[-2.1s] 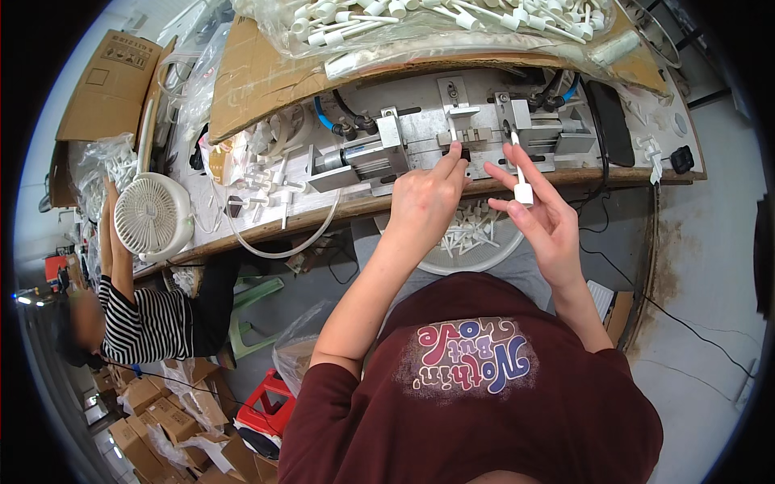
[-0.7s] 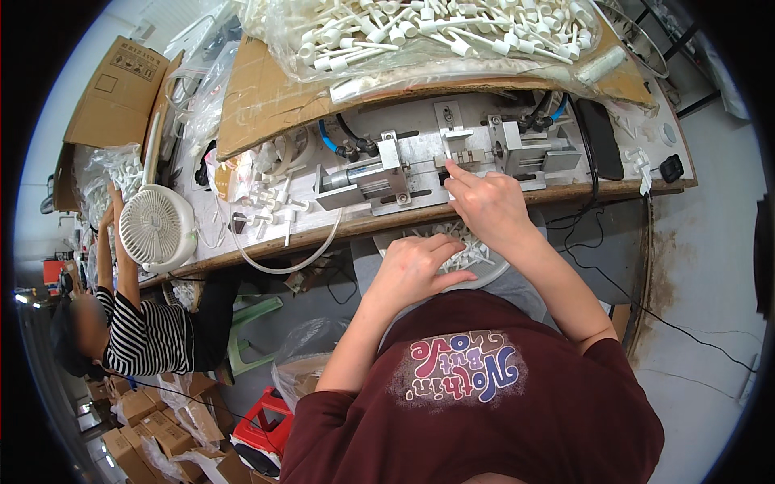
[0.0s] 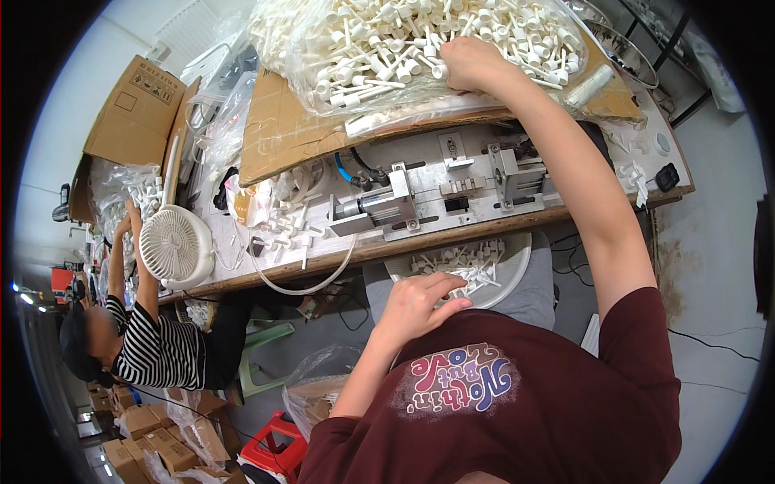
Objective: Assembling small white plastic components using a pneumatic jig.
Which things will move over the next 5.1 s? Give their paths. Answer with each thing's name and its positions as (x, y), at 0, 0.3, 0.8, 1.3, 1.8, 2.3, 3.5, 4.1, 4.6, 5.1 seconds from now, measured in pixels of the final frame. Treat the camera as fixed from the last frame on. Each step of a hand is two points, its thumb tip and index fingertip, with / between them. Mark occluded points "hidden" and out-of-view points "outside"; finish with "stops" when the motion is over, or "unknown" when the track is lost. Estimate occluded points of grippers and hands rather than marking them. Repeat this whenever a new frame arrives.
bunch of white plastic stemmed caps: (441, 70) (449, 48) (488, 159) (529, 168) (544, 182) (547, 197) (527, 236) (510, 238) (499, 237) (516, 225)
white plastic stemmed cap: hidden hidden hidden (446, 209) (454, 192) (453, 183) hidden hidden hidden hidden
white plastic stemmed cap: hidden hidden hidden hidden hidden hidden (452, 180) (455, 197) hidden hidden
white plastic stemmed cap: hidden hidden hidden hidden hidden hidden hidden hidden (483, 225) (453, 189)
left hand: (465, 302)/(461, 285) (468, 301)/(466, 285) (448, 212)/(432, 171) (449, 236)/(444, 215) (464, 232)/(464, 215) (462, 225)/(462, 209) (463, 225)/(462, 209) (500, 261)/(497, 225) (485, 253)/(478, 228) (462, 231)/(461, 212)
right hand: (460, 74)/(457, 65) (446, 51)/(445, 39) (466, 152)/(456, 134) (522, 153)/(512, 144) (543, 170)/(535, 155) (537, 192)/(542, 171) (523, 226)/(511, 211) (505, 232)/(506, 217) (493, 231)/(490, 216) (500, 225)/(500, 217)

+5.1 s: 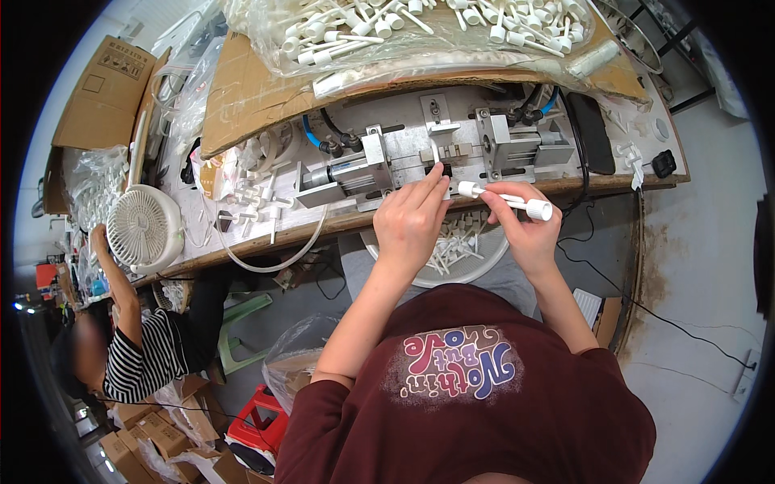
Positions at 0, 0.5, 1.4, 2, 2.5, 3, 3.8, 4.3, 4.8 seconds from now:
white plastic stemmed cap: hidden hidden (438, 175) (436, 147) (441, 170) hidden hidden hidden hidden
white plastic stemmed cap: hidden hidden (531, 184) (493, 187) (464, 168) (435, 145) hidden hidden hidden
left hand: (445, 202)/(444, 182) (446, 197)/(447, 179) (443, 213)/(442, 192) (443, 197)/(443, 182) (449, 219)/(448, 201) (467, 275)/(464, 239) (444, 275)/(443, 248) (446, 279)/(445, 257) (449, 276)/(451, 258)
right hand: (488, 198)/(488, 190) (505, 196)/(501, 190) (565, 169)/(496, 169) (489, 220)/(495, 194) (467, 200)/(469, 180) (447, 196)/(444, 183) (318, 48)/outside (328, 52)/(318, 12) (411, 26)/(403, 11)

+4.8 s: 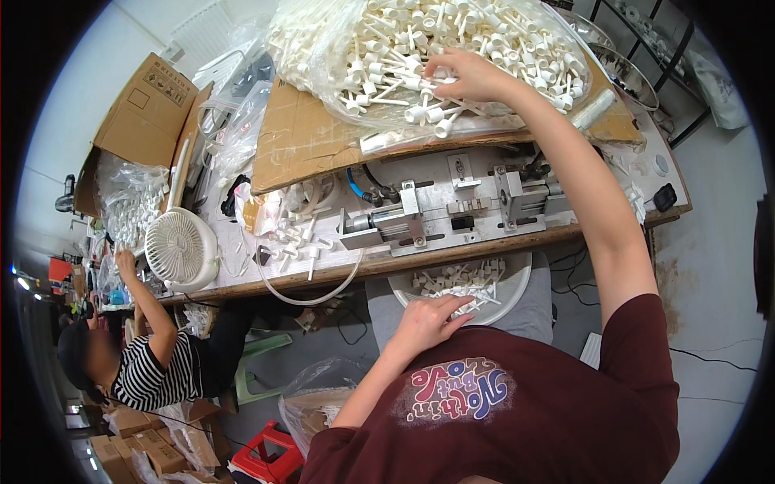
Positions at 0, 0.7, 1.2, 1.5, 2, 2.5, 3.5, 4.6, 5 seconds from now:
bunch of white plastic stemmed caps: hidden (391, 85) (410, 85) (465, 61) (479, 182) (521, 203) (516, 247) (533, 253) (511, 249)
white plastic stemmed cap: hidden hidden hidden hidden hidden hidden (494, 258) (459, 203) (467, 225)
left hand: (469, 316)/(472, 300) (478, 317)/(481, 304) (479, 318)/(481, 303) (475, 307)/(476, 289) (462, 247)/(462, 208) (467, 252)/(469, 235) (485, 267)/(492, 246) (472, 252)/(471, 232) (497, 278)/(500, 253)
right hand: (438, 91)/(430, 76) (417, 105)/(399, 95) (416, 100)/(417, 83) (449, 48)/(454, 56) (475, 184)/(464, 196) (512, 204)/(502, 198) (503, 267)/(491, 258) (520, 241)/(513, 218) (514, 245)/(501, 214)

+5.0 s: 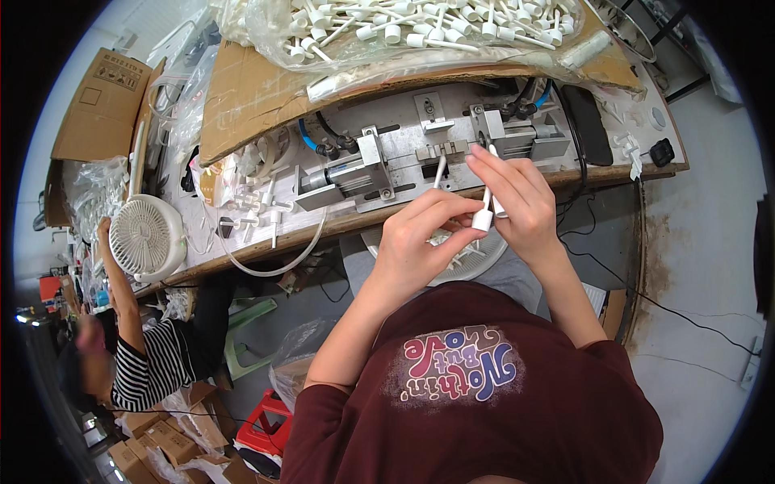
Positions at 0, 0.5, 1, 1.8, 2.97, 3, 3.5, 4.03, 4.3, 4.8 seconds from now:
white plastic stemmed cap: (484, 208) (431, 149) (431, 145) hidden hidden hidden hidden hidden hidden hidden
white plastic stemmed cap: hidden (516, 189) (505, 183) (433, 157) (441, 202) (441, 205) hidden hidden hidden hidden
white plastic stemmed cap: hidden hidden hidden hidden (409, 123) (407, 122) (433, 152) (430, 141) (428, 140) hidden
bunch of white plastic stemmed caps: hidden hidden hidden hidden hidden hidden (455, 29) (451, 26) (486, 17) (466, 144)
left hand: (478, 234)/(480, 206) (436, 196)/(435, 187) (433, 198)/(436, 185) (443, 219)/(431, 195) (424, 138)/(413, 118) (425, 153)/(415, 130) (444, 198)/(441, 181) (442, 195)/(441, 179) (441, 194)/(440, 178) (462, 198)/(446, 166)
right hand: (496, 195)/(480, 160) (496, 186)/(497, 163) (485, 208)/(502, 167) (451, 201)/(446, 188) (443, 214)/(441, 193) (445, 212)/(444, 190) (434, 39)/(445, 12) (442, 30)/(445, 12) (465, 27)/(472, 18) (458, 158)/(445, 150)

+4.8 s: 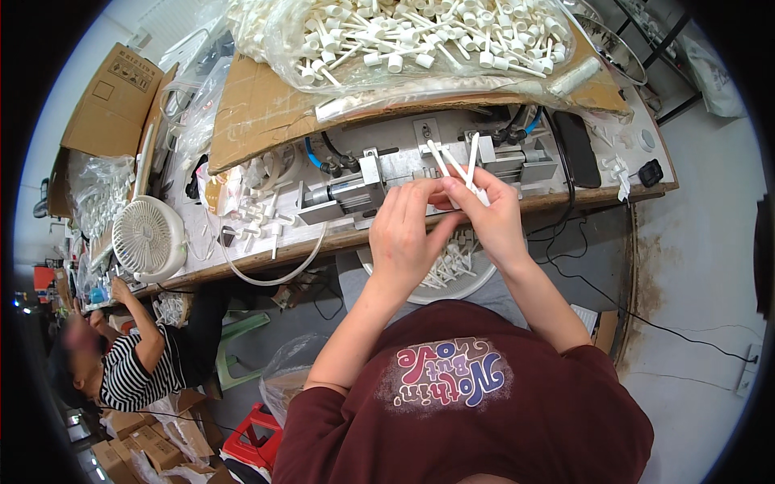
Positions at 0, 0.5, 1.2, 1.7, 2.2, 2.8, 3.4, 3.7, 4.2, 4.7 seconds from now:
bunch of white plastic stemmed caps: (460, 167) (490, 187) (487, 208) (467, 210) hidden hidden hidden hidden hidden hidden
white plastic stemmed cap: (440, 162) (427, 189) (426, 168) (434, 195) hidden hidden hidden hidden hidden hidden
white plastic stemmed cap: hidden hidden hidden hidden (479, 192) (478, 212) (432, 188) (429, 171) (427, 164) (428, 162)
left hand: (454, 217)/(441, 186) (437, 219)/(434, 198) (434, 214)/(433, 197) (462, 257)/(470, 230) (435, 219)/(436, 200) (457, 236)/(458, 201) (436, 226)/(434, 206) (436, 220)/(437, 202) (433, 214)/(435, 198) (432, 212)/(434, 198)
right hand: (452, 179)/(440, 172) (470, 196)/(469, 194) (460, 219)/(484, 231) (448, 245)/(449, 241) (484, 201)/(480, 220) (482, 200)/(471, 204) (377, 63)/(399, 21) (396, 58)/(401, 33) (437, 59)/(418, 47) (485, 3)/(478, 16)

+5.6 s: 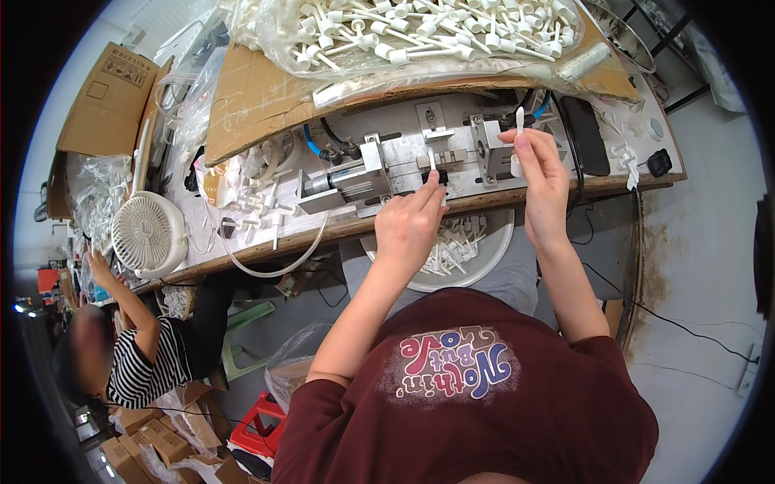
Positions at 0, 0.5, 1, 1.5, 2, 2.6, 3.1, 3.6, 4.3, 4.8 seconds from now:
white plastic stemmed cap: (518, 143) (484, 173) (435, 187) (430, 148) (434, 146) hidden hidden hidden hidden hidden
bunch of white plastic stemmed caps: hidden hidden hidden (409, 28) (464, 20) (469, 180) (489, 191) (489, 197) (501, 196) (500, 191)
white plastic stemmed cap: hidden hidden hidden hidden hidden (451, 204) (433, 162) (432, 163) hidden hidden
white plastic stemmed cap: hidden hidden hidden hidden hidden hidden hidden hidden (430, 154) (435, 174)
left hand: (443, 209)/(441, 192) (445, 205)/(445, 183) (440, 218)/(439, 200) (440, 202)/(441, 185) (440, 200)/(441, 184) (454, 236)/(451, 193) (441, 207)/(443, 187) (457, 218)/(460, 191) (442, 203)/(443, 184) (470, 234)/(476, 205)
right hand: (522, 138)/(504, 135) (486, 165)/(480, 172) (439, 75)/(440, 52) (446, 43)/(437, 32) (458, 1)/(458, 5) (459, 170)/(450, 169) (482, 174)/(479, 178) (480, 177)/(478, 183) (496, 176)/(493, 185) (492, 170)/(485, 184)

